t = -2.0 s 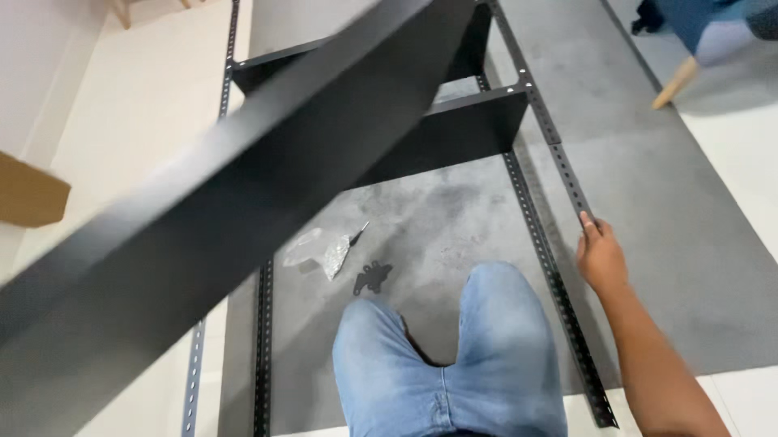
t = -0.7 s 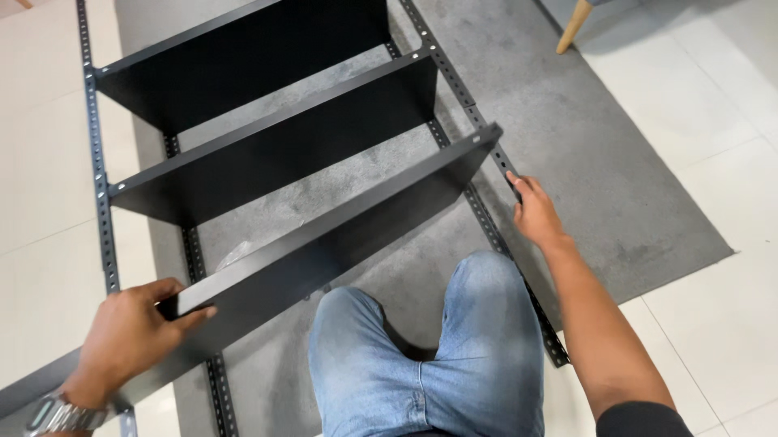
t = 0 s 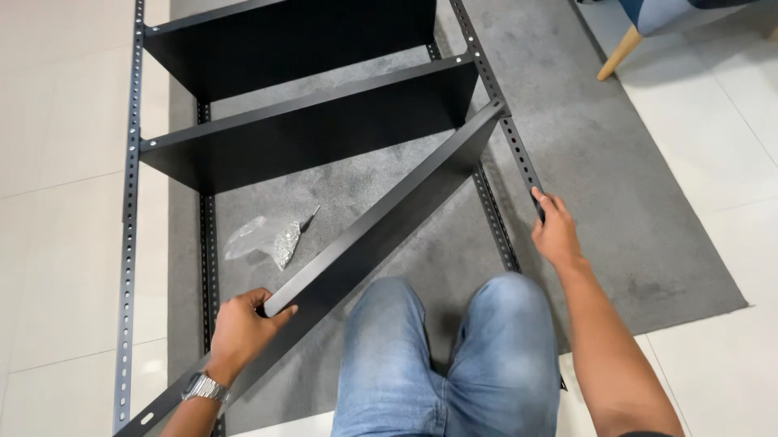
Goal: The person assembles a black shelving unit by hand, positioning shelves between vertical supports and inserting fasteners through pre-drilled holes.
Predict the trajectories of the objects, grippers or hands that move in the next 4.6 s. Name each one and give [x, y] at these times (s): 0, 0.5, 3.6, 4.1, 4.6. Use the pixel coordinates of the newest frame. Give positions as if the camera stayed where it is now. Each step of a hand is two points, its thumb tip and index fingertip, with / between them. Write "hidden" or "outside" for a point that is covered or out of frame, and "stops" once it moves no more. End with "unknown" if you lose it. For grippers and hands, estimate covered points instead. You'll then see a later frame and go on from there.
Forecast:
black metal shelf panel: [344, 269] [353, 272] [344, 293] [346, 289] [325, 281]
left hand: [293, 309]/[267, 320] [296, 308]/[251, 315] [125, 377]/[117, 401] [123, 372]/[120, 407] [190, 326]/[166, 303]

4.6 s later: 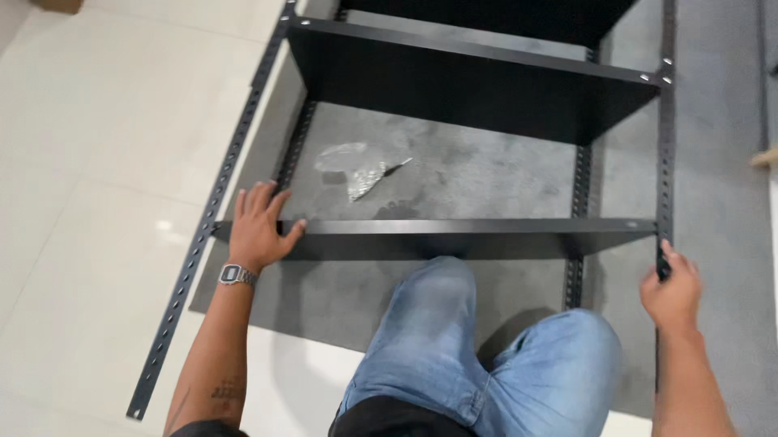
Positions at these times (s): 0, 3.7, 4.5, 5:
black metal shelf panel: [435, 239] [432, 214] [423, 217] [415, 216]
left hand: [297, 220]/[285, 188] [343, 197]/[315, 197] [443, 229]/[464, 223] [427, 220]/[441, 219]
right hand: [656, 269]/[666, 237] [589, 190]/[587, 154] [658, 277]/[667, 241] [654, 285]/[664, 247]

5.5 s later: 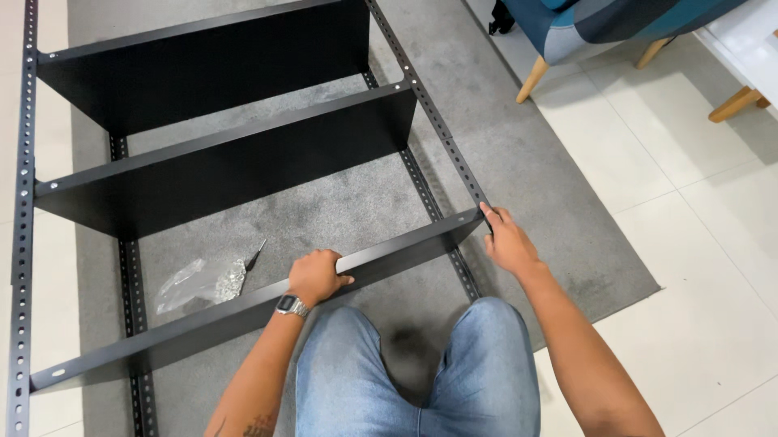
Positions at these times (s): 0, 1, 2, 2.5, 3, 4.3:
black metal shelf panel: [280, 300] [311, 277] [323, 250] [309, 268] [343, 238] [359, 237]
left hand: [349, 281]/[339, 270] [447, 238]/[444, 228] [449, 225]/[446, 218] [412, 248]/[410, 247] [473, 222]/[477, 210] [482, 214]/[476, 213]

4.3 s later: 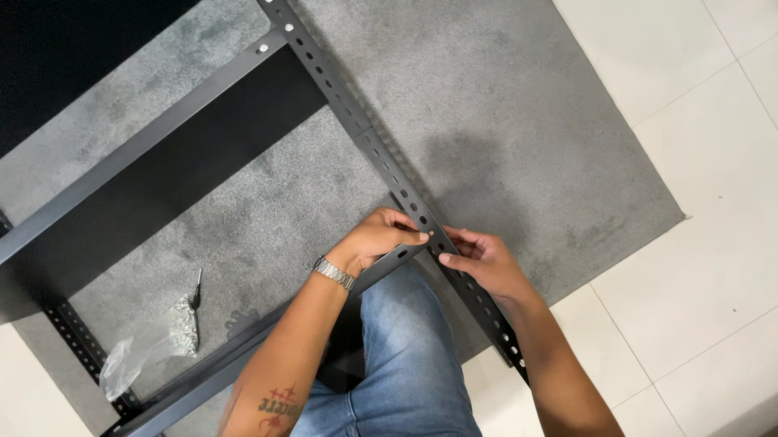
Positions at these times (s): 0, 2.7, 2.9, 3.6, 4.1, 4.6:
black metal shelf panel: [261, 340] [293, 339] [249, 360] [224, 373] [230, 367] [226, 359]
left hand: [430, 239]/[422, 235] [471, 199]/[473, 205] [452, 230]/[450, 232] [431, 216]/[427, 228] [445, 211]/[439, 217] [385, 234]/[381, 256]
right hand: [437, 261]/[439, 229] [439, 306]/[443, 301] [418, 285]/[429, 289] [425, 246]/[425, 237] [426, 254]/[433, 235] [430, 243]/[442, 220]

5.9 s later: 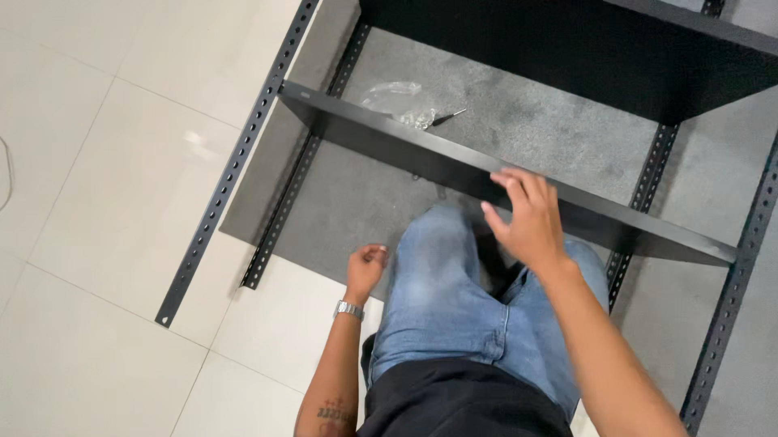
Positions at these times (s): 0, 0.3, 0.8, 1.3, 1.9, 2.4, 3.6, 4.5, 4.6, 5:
black metal shelf panel: [486, 182] [481, 182] [472, 174] [480, 168] [490, 159] [498, 149] [513, 138] [474, 141] stops
bunch of black corner brackets: [428, 185] [428, 185] [428, 185] [428, 185] [440, 175] [445, 179] [450, 208] [620, 270] [654, 299] [750, 384]
left hand: [386, 249]/[389, 250] [406, 192]/[409, 190] [445, 211]/[423, 183] [451, 213]/[442, 191] [446, 207]/[448, 178] [455, 218]/[456, 184] [457, 213]/[453, 215] [615, 286]/[625, 253] [650, 313]/[669, 277] [680, 215]/[675, 207]
right hand: [485, 208]/[495, 186] [467, 186]/[478, 158] [469, 181]/[482, 164] [474, 171]/[485, 152] [478, 159]/[491, 144] [485, 147]/[496, 131] [491, 139]/[498, 113] [615, 272]/[624, 266] [661, 299]/[670, 295] [755, 381]/[760, 396]

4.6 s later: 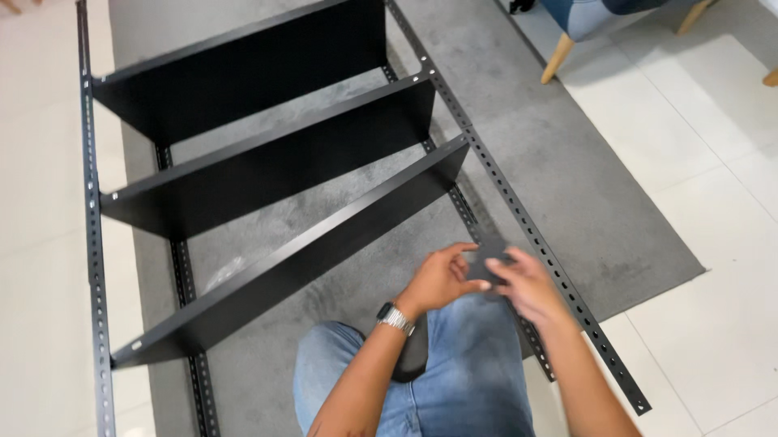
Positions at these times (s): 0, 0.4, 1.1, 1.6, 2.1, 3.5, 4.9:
black metal shelf panel: [304, 261] [304, 261] [324, 268] [349, 271] [343, 279] [348, 269] [328, 287]
bunch of black corner brackets: [489, 261] [614, 246] [583, 253] stops
left hand: [479, 282]/[470, 248] [441, 207]/[437, 203] [432, 199]/[435, 193] [465, 209]/[465, 211] [472, 213]/[464, 219] [497, 203]/[481, 210] [490, 219]/[479, 224]
right hand: [488, 260]/[494, 250] [614, 240]/[626, 246] [503, 225]/[523, 218] [529, 235]/[535, 231] [515, 226]/[534, 214] [511, 210]/[527, 220] [508, 217]/[520, 223]

